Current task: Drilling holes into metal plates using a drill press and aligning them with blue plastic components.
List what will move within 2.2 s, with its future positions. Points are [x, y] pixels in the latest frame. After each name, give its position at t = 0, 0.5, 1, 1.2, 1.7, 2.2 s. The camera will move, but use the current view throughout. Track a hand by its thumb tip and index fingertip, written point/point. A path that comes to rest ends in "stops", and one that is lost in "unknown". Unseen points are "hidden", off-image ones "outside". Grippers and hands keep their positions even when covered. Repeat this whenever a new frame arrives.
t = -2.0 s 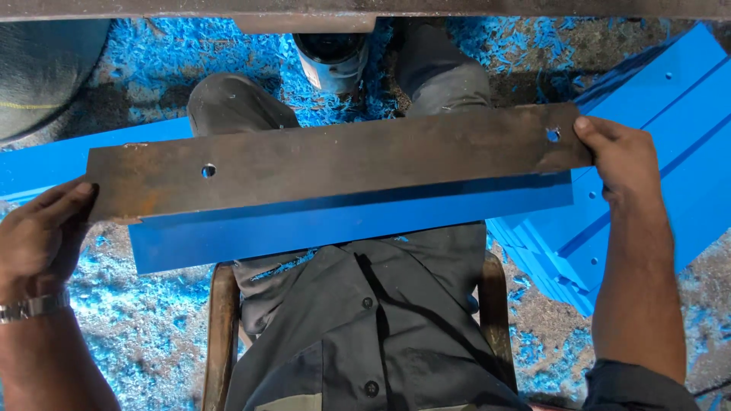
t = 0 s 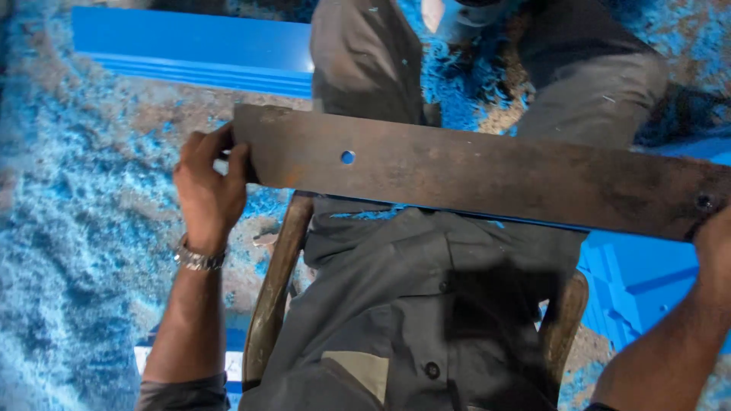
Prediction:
rusty metal plate with two holes: [480, 175] [452, 180] [446, 180] [441, 178] [465, 179] [400, 132]
left hand: [241, 146]/[234, 127] [228, 154]/[224, 138] [229, 150]/[222, 132] [219, 139]/[212, 133] [235, 109]/[227, 96] [154, 108]/[170, 131]
right hand: [719, 174]/[716, 172] [721, 209]/[719, 208] [711, 210]/[709, 215] [718, 195]/[713, 198] outside/[699, 181] [677, 40]/[653, 85]

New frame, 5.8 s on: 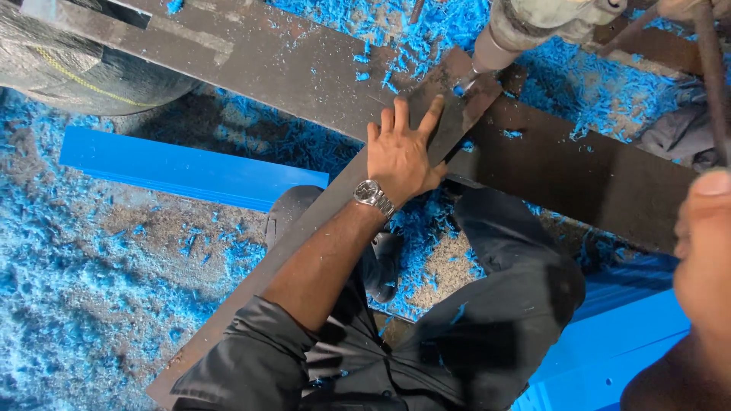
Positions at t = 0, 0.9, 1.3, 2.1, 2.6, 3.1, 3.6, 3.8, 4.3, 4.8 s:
drill press feed handle: [713, 86] [642, 100] [627, 93] [619, 84] [618, 82] [615, 77] [615, 73] [613, 71] [616, 61] [626, 43]
right hand: [686, 181]/[705, 152] [581, 178]/[584, 188] [557, 169]/[572, 176] [546, 153]/[560, 164] [547, 145]/[552, 159] [545, 128]/[557, 131] [544, 122]/[559, 130] [544, 114]/[565, 119] [550, 93]/[580, 95] [563, 68]/[604, 68]

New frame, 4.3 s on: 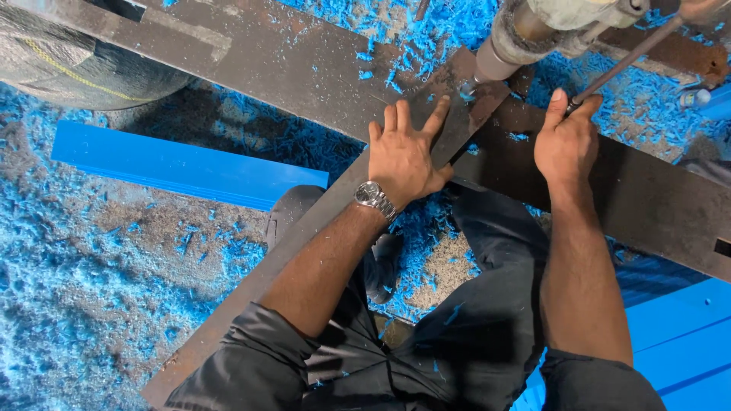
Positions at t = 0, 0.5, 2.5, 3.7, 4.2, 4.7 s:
drill press feed handle: [627, 60] [635, 41] [668, 52] [688, 57] [680, 63] [678, 62]
left hand: [448, 174]/[443, 93] [446, 173]/[443, 94] [448, 173]/[440, 98] [457, 177]/[416, 90] stops
right hand: [557, 93]/[588, 96] [571, 67]/[612, 67] [667, 57]/[658, 54] [662, 73]/[653, 79] [662, 66]/[660, 72] [656, 63]/[657, 66]

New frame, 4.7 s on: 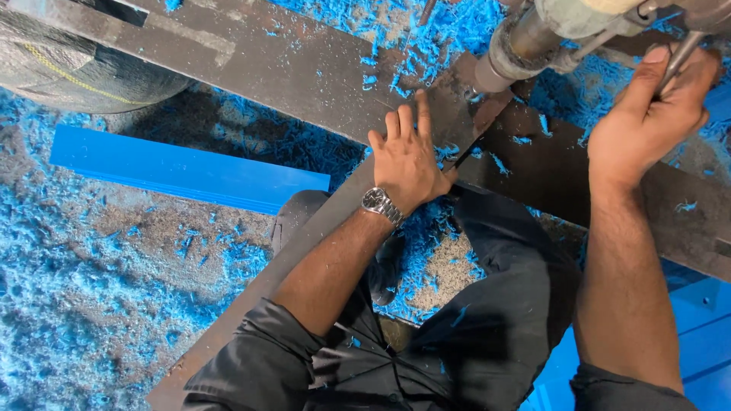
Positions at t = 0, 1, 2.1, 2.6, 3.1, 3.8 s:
rusty metal plate with two holes: [328, 232] [331, 232] [332, 232] [333, 234] [331, 237] [351, 283]
drill press feed handle: [680, 59] [651, 47] [652, 42] [652, 68] [652, 94] [607, 133]
left hand: [452, 177]/[414, 90] [452, 178]/[412, 92] [455, 179]/[414, 91] [458, 182]/[420, 96] [455, 182]/[418, 96] [483, 339]/[533, 274]
right hand: [656, 61]/[657, 63] [646, 59]/[640, 66] [662, 33]/[636, 34] unknown

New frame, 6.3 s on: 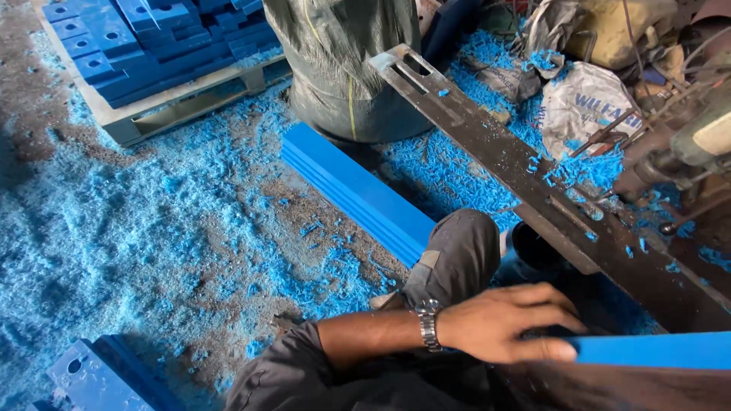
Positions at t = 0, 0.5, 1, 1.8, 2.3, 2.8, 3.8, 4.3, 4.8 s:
rusty metal plate with two holes: [640, 390] [535, 329] [476, 306] [499, 265] [498, 257] [504, 246] [510, 236] stops
blue plastic strip: [645, 351] [563, 310] hidden hidden hidden hidden hidden hidden hidden
drill press feed handle: [699, 211] [699, 211] [699, 211] [699, 211] [699, 211] [699, 211] outside outside outside
left hand: [561, 354]/[570, 332] [505, 272]/[481, 268] [441, 251]/[420, 263] [420, 201]/[397, 211] [428, 201]/[412, 205] [436, 194]/[413, 203] [564, 273]/[588, 238] [572, 259]/[586, 222] [571, 252]/[578, 210]

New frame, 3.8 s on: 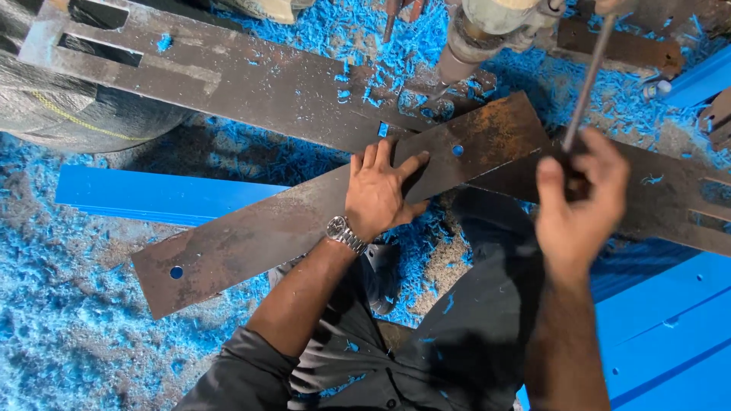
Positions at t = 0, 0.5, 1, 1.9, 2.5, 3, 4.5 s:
drill press feed handle: [588, 82] [586, 60] [584, 42] [583, 90] [578, 83] [578, 78] [583, 53]
left hand: [421, 209]/[427, 153] [424, 183]/[418, 127] [423, 169]/[405, 110] [424, 169]/[401, 94] stops

